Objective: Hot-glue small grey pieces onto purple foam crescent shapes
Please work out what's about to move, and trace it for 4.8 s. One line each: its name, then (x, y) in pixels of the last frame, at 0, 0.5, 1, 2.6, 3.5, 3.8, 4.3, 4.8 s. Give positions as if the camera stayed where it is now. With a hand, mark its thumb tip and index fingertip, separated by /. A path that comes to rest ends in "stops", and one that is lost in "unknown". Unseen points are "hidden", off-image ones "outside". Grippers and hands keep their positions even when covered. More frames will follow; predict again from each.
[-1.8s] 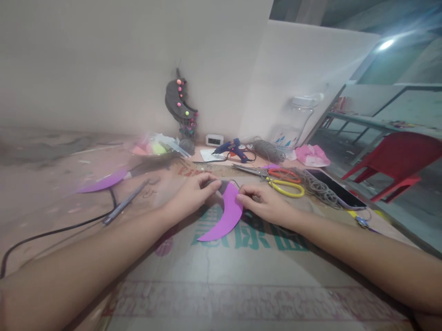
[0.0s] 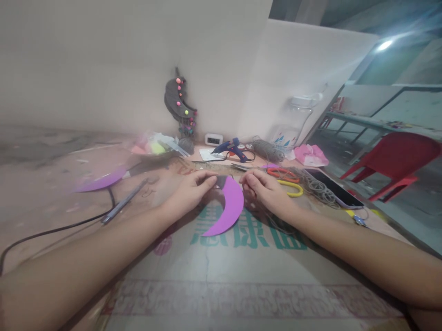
purple foam crescent with grey wrapped tip: (233, 204) (245, 177) (235, 181) (236, 181) (229, 176) stops
blue hot glue gun: (229, 147) (229, 147) (229, 147) (231, 143) (265, 180) (258, 191) stops
grey yarn strand: (245, 202) (253, 199) (272, 224) stops
left hand: (219, 178)/(220, 179) (211, 169)/(210, 180) (216, 178)/(208, 190) stops
right hand: (246, 177)/(243, 184) (252, 177)/(255, 179) (240, 206)/(230, 193) (232, 146)/(234, 143) (253, 190)/(256, 190) (246, 200)/(253, 199) (244, 197)/(251, 196) (244, 198)/(249, 196)

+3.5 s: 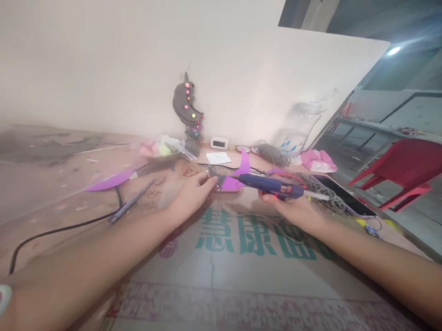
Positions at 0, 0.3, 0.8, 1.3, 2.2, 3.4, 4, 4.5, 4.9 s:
blue hot glue gun: (272, 186) (265, 197) (263, 196) (262, 197) (263, 196) (265, 191) (267, 189) (275, 185) (273, 214)
right hand: (260, 195)/(263, 196) (253, 206)/(260, 205) (250, 203)/(257, 202) (250, 203)/(256, 201) (251, 201)/(250, 195) (253, 197)/(253, 194) (255, 195)/(255, 191) (261, 190)/(261, 182) (271, 203)/(259, 186)

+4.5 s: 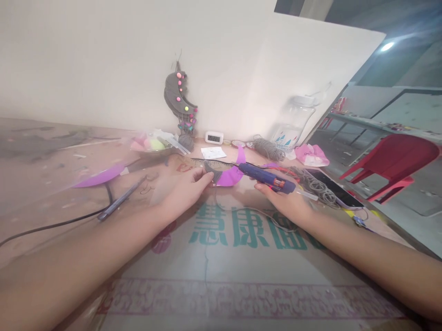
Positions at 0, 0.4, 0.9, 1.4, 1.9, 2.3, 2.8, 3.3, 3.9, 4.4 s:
purple foam crescent with grey wrapped tip: (231, 176) (233, 174) (234, 175) (235, 173) (235, 177) (233, 177) (238, 169) (230, 168) (232, 162) (231, 191)
blue hot glue gun: (268, 178) (264, 206) (262, 217) (258, 202) (260, 135) (231, 145) stops
grey yarn strand: (276, 221) (276, 221) (276, 221) (276, 221) (276, 221) (276, 221) (276, 221) (214, 200) (214, 190) (230, 184)
left hand: (212, 175)/(206, 187) (213, 174)/(206, 187) (213, 174)/(206, 187) (212, 174)/(205, 187) (214, 175)/(206, 188) (214, 175)/(206, 188) (214, 174)/(207, 186) (211, 170)/(202, 182) (210, 168)/(205, 180) (218, 183)/(210, 193)
right hand: (255, 184)/(255, 176) (264, 196)/(252, 180) (261, 204)/(245, 190) (255, 201)/(249, 195) (253, 139)/(253, 148) (228, 150)/(232, 151) (251, 166)/(245, 172) (221, 203)/(219, 208) (216, 203)/(210, 199) (233, 186)/(230, 188)

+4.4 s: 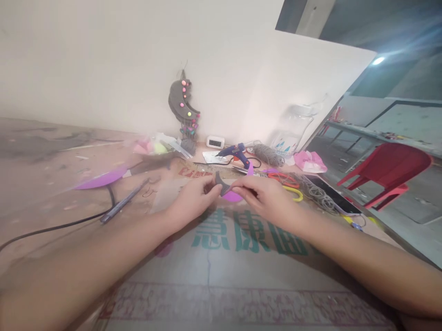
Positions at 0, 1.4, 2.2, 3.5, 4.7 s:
purple foam crescent with grey wrapped tip: (233, 195) (240, 196) stops
grey yarn strand: (233, 188) (237, 182) (243, 187) (247, 186) (237, 189)
left hand: (221, 187)/(213, 197) (232, 200)/(229, 181) (231, 202)/(229, 188) (226, 187)/(225, 187) (226, 197)/(228, 185)
right hand: (236, 190)/(232, 193) (246, 176)/(246, 181) (248, 184)/(247, 186) (246, 185)/(238, 177) (242, 188)/(239, 193)

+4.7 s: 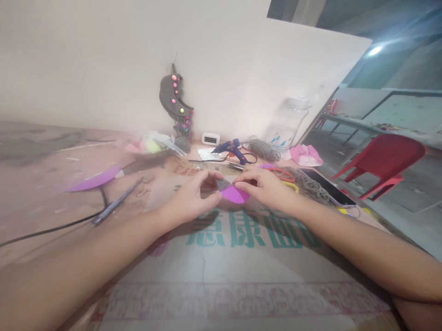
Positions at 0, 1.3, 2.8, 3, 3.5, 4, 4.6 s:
grey yarn strand: (231, 185) (235, 188) (239, 179) (244, 178) (272, 182) (293, 161) (258, 197)
left hand: (220, 194)/(222, 181) (222, 190)/(224, 190) (216, 183)/(217, 172) (216, 184)/(216, 175) (217, 183)/(217, 175) (217, 181)/(217, 174) (213, 176)/(208, 165)
right hand: (237, 184)/(235, 189) (238, 185)/(236, 189) (255, 161)/(257, 172) (260, 151)/(264, 168) (266, 159)/(274, 170) (297, 153)/(302, 156) (260, 162)/(241, 173)

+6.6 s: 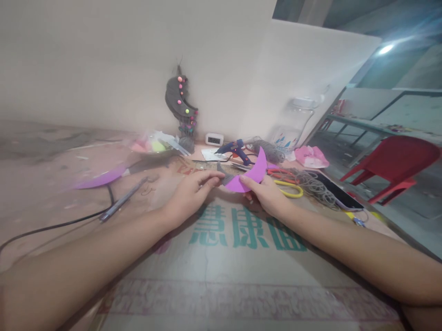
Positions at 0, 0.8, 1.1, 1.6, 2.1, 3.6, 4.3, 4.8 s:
purple foam crescent with grey wrapped tip: (245, 181) (240, 181) (240, 186) (245, 200) (242, 188) (211, 192) (218, 201) (221, 207)
grey yarn strand: hidden hidden hidden (234, 189) (228, 181) (288, 156) (263, 277) (261, 276)
left hand: (219, 180)/(223, 177) (213, 172)/(206, 186) (214, 172)/(206, 184) (221, 181)/(211, 193) (216, 174)/(207, 186) (208, 166)/(204, 178) (217, 174)/(209, 186) (222, 182)/(217, 189)
right hand: (240, 177)/(247, 193) (237, 192)/(234, 175) (245, 194)/(228, 179) (233, 187)/(233, 189) (247, 180)/(240, 175) (327, 136)/(325, 147) (272, 186)/(262, 184) (237, 187)/(239, 197)

